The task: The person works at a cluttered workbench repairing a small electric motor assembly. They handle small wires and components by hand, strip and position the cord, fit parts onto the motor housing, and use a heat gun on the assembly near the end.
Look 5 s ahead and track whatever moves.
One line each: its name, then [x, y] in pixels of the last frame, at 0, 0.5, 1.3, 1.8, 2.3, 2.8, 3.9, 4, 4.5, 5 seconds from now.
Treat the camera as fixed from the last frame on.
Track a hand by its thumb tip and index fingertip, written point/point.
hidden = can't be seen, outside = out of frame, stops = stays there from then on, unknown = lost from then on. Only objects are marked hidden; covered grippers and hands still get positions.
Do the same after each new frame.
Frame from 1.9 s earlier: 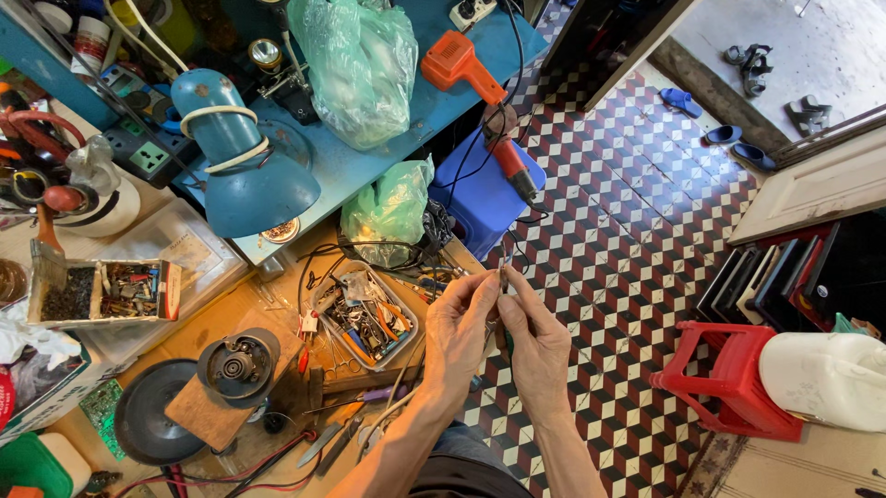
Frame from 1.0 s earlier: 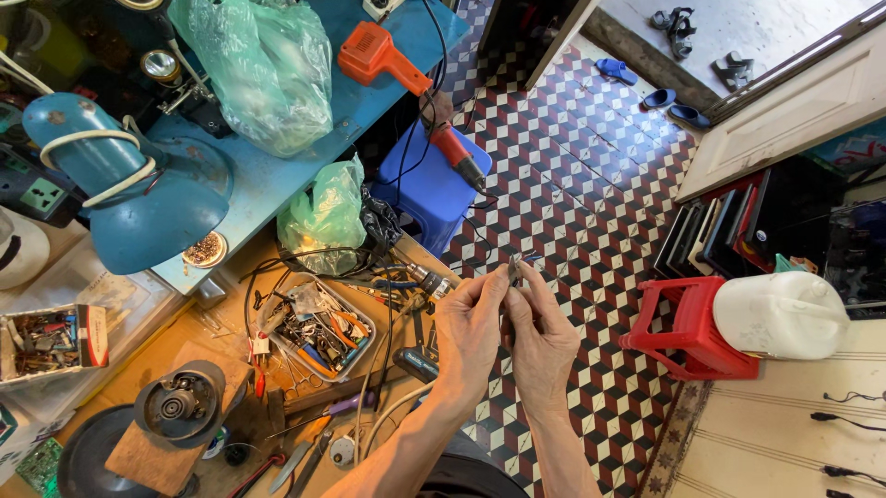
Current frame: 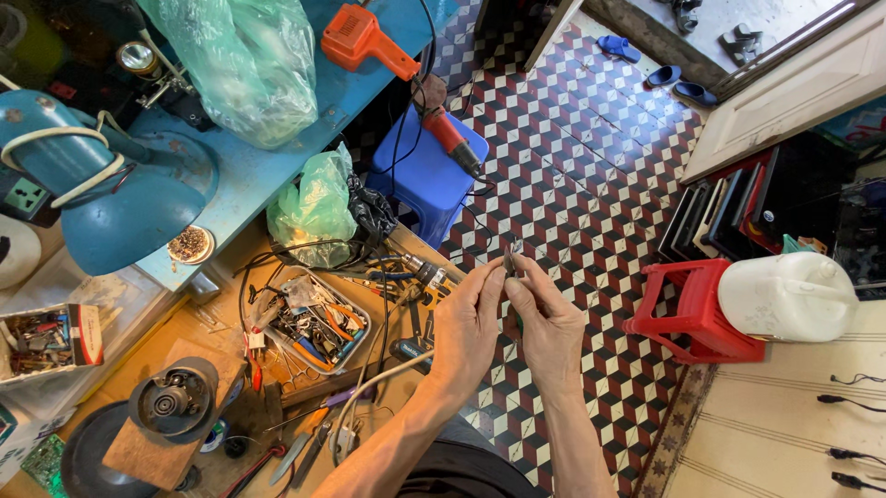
green utility knife: [516, 311] [468, 359] [482, 383] [475, 394] [245, 465] outside [77, 440] [85, 425] [100, 334] [84, 285]
beige power cord: [388, 373] [429, 420] [349, 432] [334, 427] outside outside outside outside [61, 381] [52, 335]
left hand: [496, 274]/[502, 260] [448, 292]/[466, 299] [459, 316]/[469, 311] [453, 338]/[458, 322] [181, 407]/[189, 385] outside [20, 459]/[36, 437] [28, 446]/[47, 426] [67, 337]/[76, 327] [53, 298]/[62, 289]
right hand: [515, 285]/[517, 259] [474, 309]/[479, 281] [473, 339]/[483, 299] [470, 349]/[474, 318] [236, 395]/[225, 375] outside [39, 416]/[54, 415] [48, 408]/[58, 406] [71, 308]/[79, 312] [55, 270]/[63, 277]

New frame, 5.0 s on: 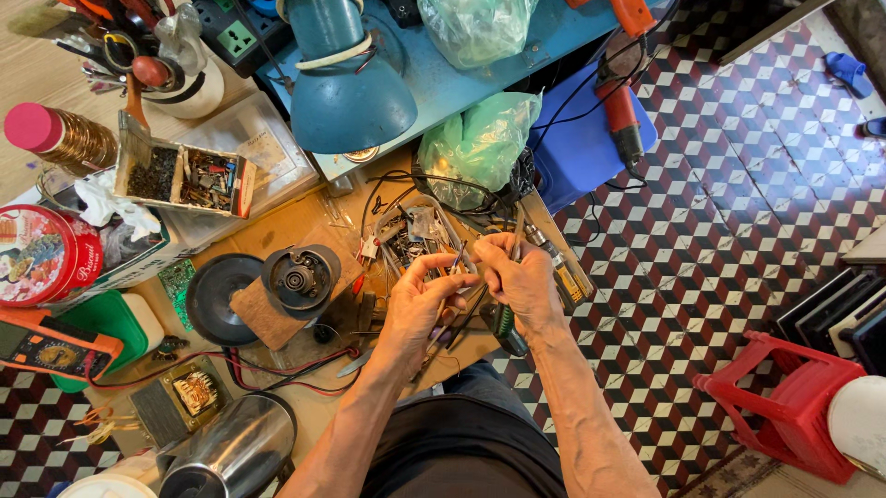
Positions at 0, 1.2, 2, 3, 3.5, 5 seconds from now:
green utility knife: [511, 279] [477, 281] [443, 267] [380, 315] [415, 285] [481, 243]
beige power cord: [450, 332] [432, 325] [400, 313] [350, 348] [330, 421] outside
left hand: [457, 277]/[454, 260] [428, 257]/[432, 256] [392, 244]/[402, 245] [335, 280]/[348, 281] [271, 344]/[282, 333] [307, 479]/[311, 471]
right hand: [481, 243]/[478, 254] [452, 246]/[446, 253] [402, 240]/[404, 235] [344, 255]/[352, 276] [399, 292]/[414, 259] [343, 424]/[340, 443]

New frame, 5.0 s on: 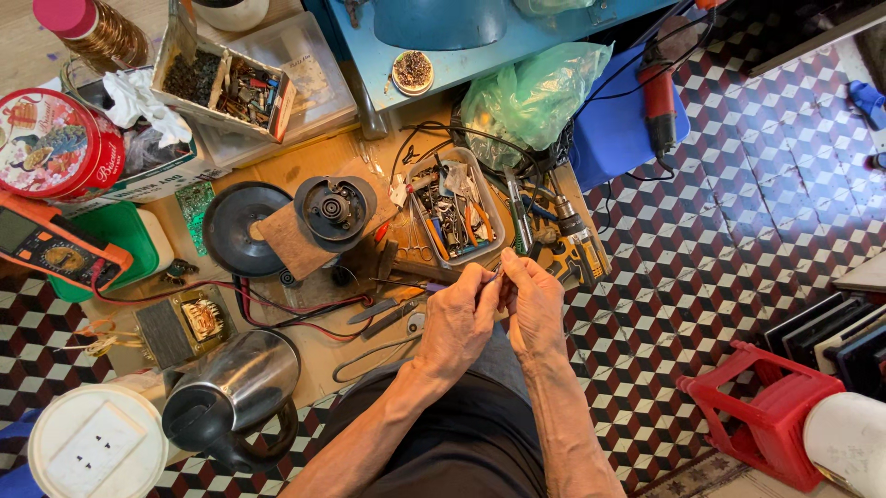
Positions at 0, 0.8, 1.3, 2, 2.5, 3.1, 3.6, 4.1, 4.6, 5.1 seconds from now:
beige power cord: [381, 350] [305, 351] [282, 370] [409, 215] [407, 169] [398, 110] [403, 201] [372, 266] [458, 254] [511, 213]
left hand: [493, 282]/[488, 283] [422, 285]/[421, 294] [368, 463]/[374, 479] [395, 179]/[409, 181] [396, 94]/[409, 101] [349, 25]/[356, 45] [324, 119]/[337, 127] [302, 207]/[313, 205] [414, 197]/[420, 200] [482, 164]/[483, 169]
right hand: [511, 254]/[504, 271] [436, 279]/[437, 286] [459, 412]/[487, 438] [480, 163]/[471, 176] [398, 112]/[396, 116] [464, 95]/[460, 103] [455, 165]/[454, 166] [401, 253]/[396, 243] [506, 194]/[503, 186] [515, 169]/[517, 147]

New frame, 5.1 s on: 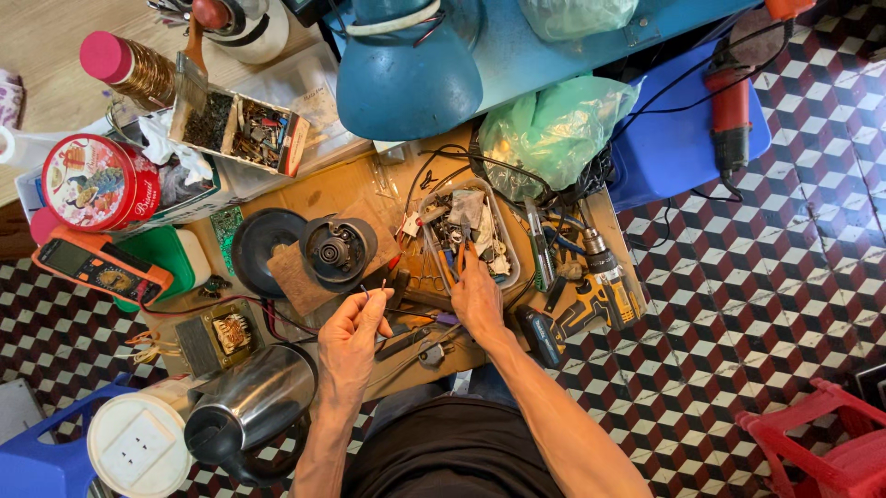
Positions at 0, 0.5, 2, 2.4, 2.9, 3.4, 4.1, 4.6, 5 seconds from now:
beige power cord: [415, 357] [423, 350] [339, 460] [372, 445] [420, 391] [391, 311] [430, 295] [396, 321] [348, 327]
yellow-handled pliers: hidden hidden hidden hidden hidden hidden [625, 203] [633, 214] [548, 290]
left hand: [379, 296]/[391, 292] [381, 286]/[393, 280] [277, 419]/[289, 398] [322, 403]/[329, 383] [391, 335]/[396, 320] [466, 260]/[468, 253] [538, 281]/[536, 273] [501, 274]/[505, 268] [467, 269]/[479, 262]
right hand: [457, 270]/[464, 239] [464, 248]/[475, 222] [415, 385]/[420, 339] [422, 383]/[421, 346] [591, 264]/[592, 256] [593, 204]/[591, 209] [619, 192]/[619, 200] [626, 215]/[639, 209] [568, 308]/[546, 304]

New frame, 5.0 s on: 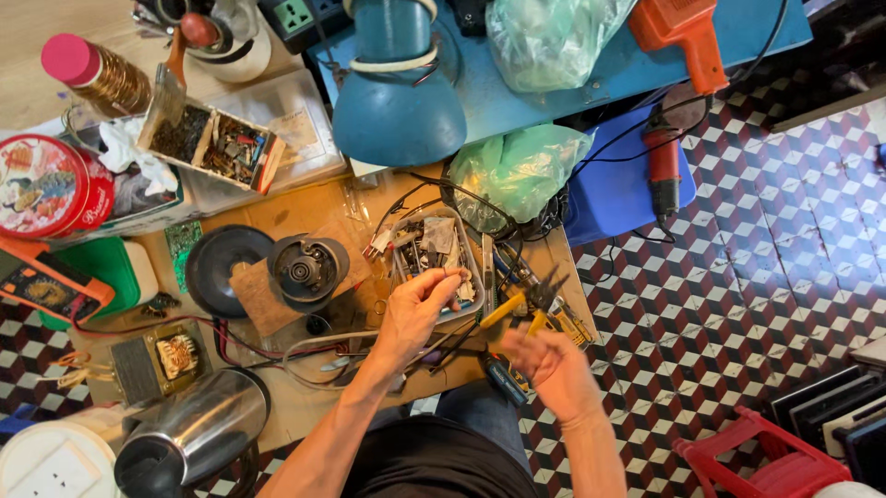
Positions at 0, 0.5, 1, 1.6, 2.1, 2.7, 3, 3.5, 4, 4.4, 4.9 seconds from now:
beige power cord: [321, 343] [269, 374] [244, 343] [237, 348] [235, 346] [238, 337] [239, 337] [265, 326] [263, 338] [257, 338] [249, 334]
yellow-handled pliers: [529, 307] [499, 337] [437, 262] [408, 238] [393, 236] [395, 236] [396, 236] [421, 248] [422, 264] [417, 261] [417, 254]
left hand: [454, 281]/[464, 275] [395, 256]/[405, 260] [373, 223]/[382, 227] [375, 205]/[381, 205] [365, 211]/[372, 212] [368, 215]/[376, 217] [368, 216]/[376, 218] [396, 227]/[399, 230] [398, 243]/[399, 245] [391, 241]/[395, 245] [387, 233]/[386, 228]
right hand: [549, 325]/[527, 321] [514, 351]/[494, 364] [426, 267]/[417, 260] [395, 245]/[392, 256] [386, 246]/[388, 214] [390, 250]/[393, 211] [387, 247]/[393, 214] [412, 256]/[424, 230] [410, 273]/[429, 248] [404, 272]/[422, 249] [402, 259]/[416, 244]

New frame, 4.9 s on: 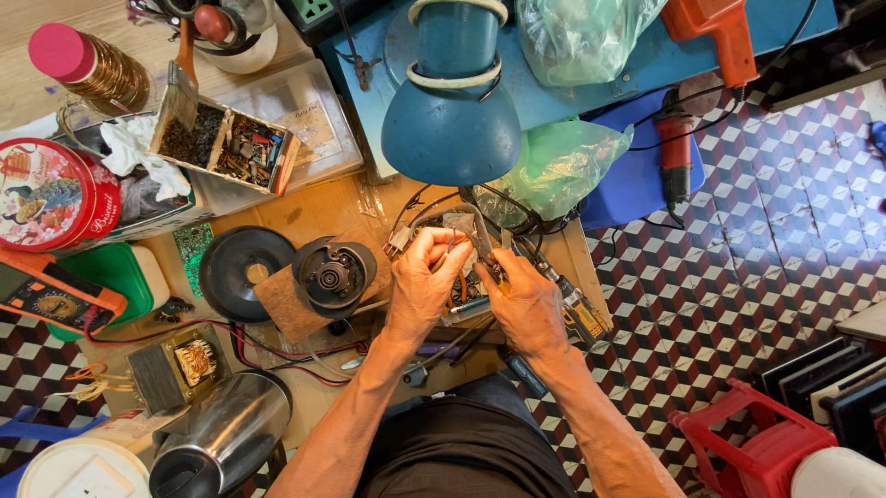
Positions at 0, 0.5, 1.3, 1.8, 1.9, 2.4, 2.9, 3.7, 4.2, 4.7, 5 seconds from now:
beige power cord: [327, 360] [327, 361] [386, 381] [396, 379] [406, 373] [422, 369] [425, 366] [343, 367] [367, 377] [379, 379] [385, 380]
yellow-handled pliers: [493, 266] [484, 257] [444, 239] [469, 237] [480, 241] [488, 271] [490, 275] [524, 292] [556, 323] [573, 338] [576, 339]
left hand: [463, 245]/[460, 239] [453, 236]/[460, 238] [405, 230]/[424, 232] [411, 243]/[425, 241] [423, 242]/[435, 239] [448, 253]/[454, 234] [454, 260]/[456, 258] [489, 280]/[488, 277] [529, 313]/[523, 311] [550, 330]/[547, 325] [558, 330]/[558, 311]
right hand: [478, 271]/[490, 255] [471, 266]/[484, 243] [432, 250]/[431, 254] [449, 244]/[447, 248] [461, 247]/[457, 248] [473, 281]/[485, 256] [479, 286]/[488, 258] [518, 298]/[527, 271] [546, 336]/[563, 311] [567, 348]/[584, 329] [570, 352]/[587, 334]

